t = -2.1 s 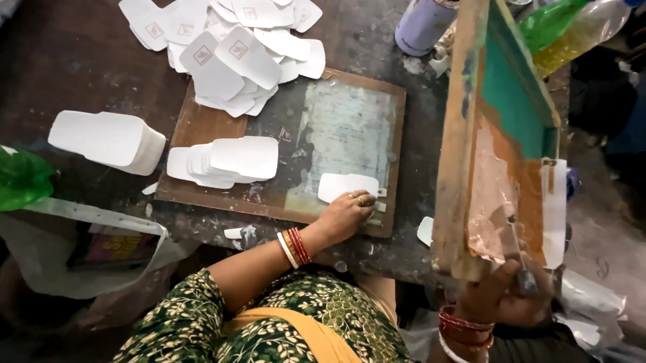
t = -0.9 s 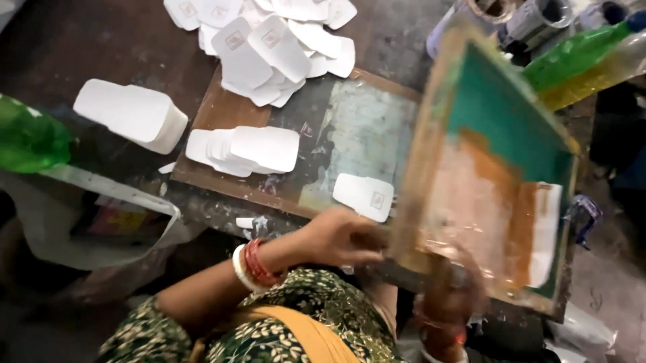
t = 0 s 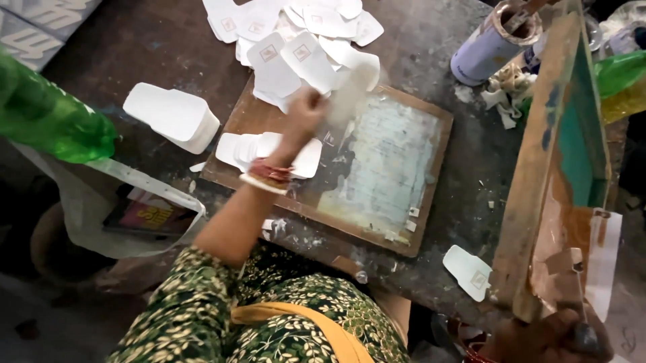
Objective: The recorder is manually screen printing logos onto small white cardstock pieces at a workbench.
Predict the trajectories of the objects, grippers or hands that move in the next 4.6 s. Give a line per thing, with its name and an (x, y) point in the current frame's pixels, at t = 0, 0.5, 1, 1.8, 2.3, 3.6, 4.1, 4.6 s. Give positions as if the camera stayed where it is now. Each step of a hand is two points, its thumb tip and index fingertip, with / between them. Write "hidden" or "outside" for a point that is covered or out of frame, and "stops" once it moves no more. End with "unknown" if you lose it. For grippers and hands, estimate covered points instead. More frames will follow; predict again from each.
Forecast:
wooden screen printing frame: (560, 171) (559, 183) (572, 193) (487, 200) (508, 188) (579, 181) hidden hidden
small squeegee: (573, 292) (570, 292) (581, 304) (408, 182) (468, 275) (580, 299) hidden hidden
white cardstock piece: (348, 93) (255, 23) stops
white cardstock piece: (298, 155) (324, 175) (388, 203) (381, 192) (381, 192) hidden hidden hidden
white cardstock piece: hidden (286, 154) (286, 154) (286, 154) (286, 154) (287, 159) (373, 197) (384, 197)
left hand: (334, 118)/(328, 113) (339, 201)/(341, 196) (388, 236)/(402, 227) (359, 251)/(344, 239) (391, 258)/(389, 241) (300, 171)/(298, 165) (387, 227)/(396, 220) (396, 239)/(402, 234)
right hand: (563, 316)/(577, 317) (566, 324)/(567, 317) (579, 328)/(594, 329) (407, 190)/(408, 184) (453, 261)/(462, 258) (589, 322)/(603, 320) unknown

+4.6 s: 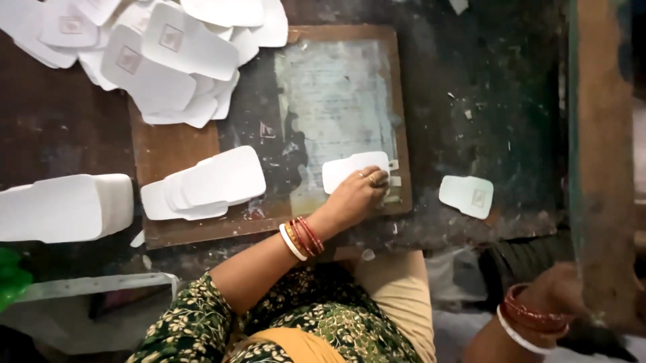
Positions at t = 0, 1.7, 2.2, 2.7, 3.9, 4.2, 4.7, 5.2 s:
wooden screen printing frame: hidden (511, 84) hidden hidden (538, 119) (543, 122) (462, 126) (449, 127)
small squeegee: hidden (536, 207) hidden hidden (573, 229) (576, 230) (411, 199) (366, 182)
white cardstock piece: (355, 172) (351, 184) (154, 71) stops
white cardstock piece: (222, 177) (222, 177) (222, 177) (222, 177) (331, 159) (346, 175) (325, 169) (325, 169)
left hand: (381, 200)/(385, 192) (329, 164)/(316, 154) (237, 145)/(218, 133) (290, 191)/(283, 181) (352, 190)/(358, 170) (366, 203)/(373, 192) (351, 225)/(348, 232) (347, 229)/(324, 224)

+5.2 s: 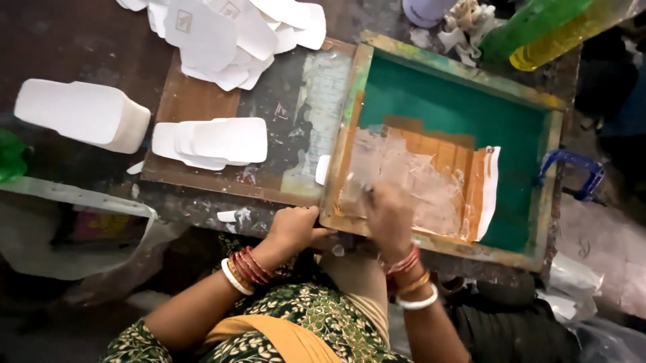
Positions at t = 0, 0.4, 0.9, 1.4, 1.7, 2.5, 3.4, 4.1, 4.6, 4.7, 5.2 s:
wooden screen printing frame: (444, 151) (440, 144) (480, 138) (498, 135) (497, 124) (520, 142) (518, 140) (447, 153) (445, 154) (454, 150) (472, 144)
small squeegee: (358, 188) (358, 199) (457, 229) (497, 243) (505, 235) (536, 251) (530, 245) (367, 198) (361, 210) (384, 211) (454, 228)
white cardstock piece: (323, 169) (323, 169) (348, 178) outside outside hidden hidden hidden hidden hidden hidden
white cardstock piece: (230, 139) (230, 139) (230, 139) (230, 139) (219, 149) (346, 177) (346, 180) (323, 174) (323, 174) (323, 174) (331, 130)
left hand: (331, 232)/(311, 223) (333, 229)/(311, 219) (328, 173)/(319, 150) (251, 144)/(242, 128) (257, 167)/(253, 158) (358, 208)/(369, 198) (365, 207)/(371, 202) (337, 237)/(319, 227) (333, 236)/(320, 225) (343, 241)/(334, 230) (304, 131)/(300, 131)
right hand: (364, 191)/(369, 186) (364, 215)/(356, 201) (457, 241)/(466, 236) (497, 260)/(507, 252) (507, 260)/(513, 253) (539, 280)/(551, 271) (533, 271)/(544, 265) (374, 216)/(373, 202) (368, 231)/(362, 216) (389, 227)/(394, 218) (458, 243)/(468, 238)

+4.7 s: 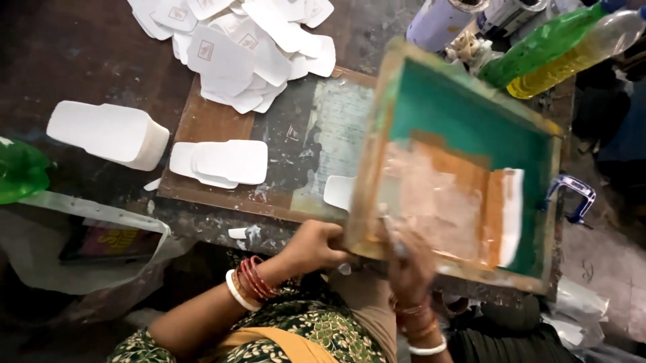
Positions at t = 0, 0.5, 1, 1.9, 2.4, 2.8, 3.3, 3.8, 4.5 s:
wooden screen printing frame: (456, 169) (474, 164) (488, 157) (506, 166) (514, 166) (513, 164) (456, 177) (444, 174) (440, 177)
small squeegee: (390, 227) (459, 244) (474, 241) (488, 246) (491, 246) (488, 244) (387, 214) (382, 158) (368, 224)
white cardstock piece: (340, 193) (340, 149) (214, 34) stops
white cardstock piece: (232, 161) (232, 161) (217, 156) (348, 187) (349, 186) (349, 186) (329, 185) stops
left hand: (349, 256)/(340, 245) (312, 148)/(308, 148) (245, 176)/(242, 169) (358, 215)/(371, 207) (366, 214)/(375, 207) (368, 218)/(376, 210) (350, 237)/(337, 227) (347, 249)/(323, 236) (346, 247)/(323, 232)
right hand: (395, 242)/(400, 234) (463, 259)/(472, 254) (477, 261)/(491, 255) (483, 261)/(477, 255) (492, 263)/(506, 259) (488, 261)/(501, 257) (392, 231)/(395, 221) (387, 166)/(385, 158) (375, 229)/(371, 221)

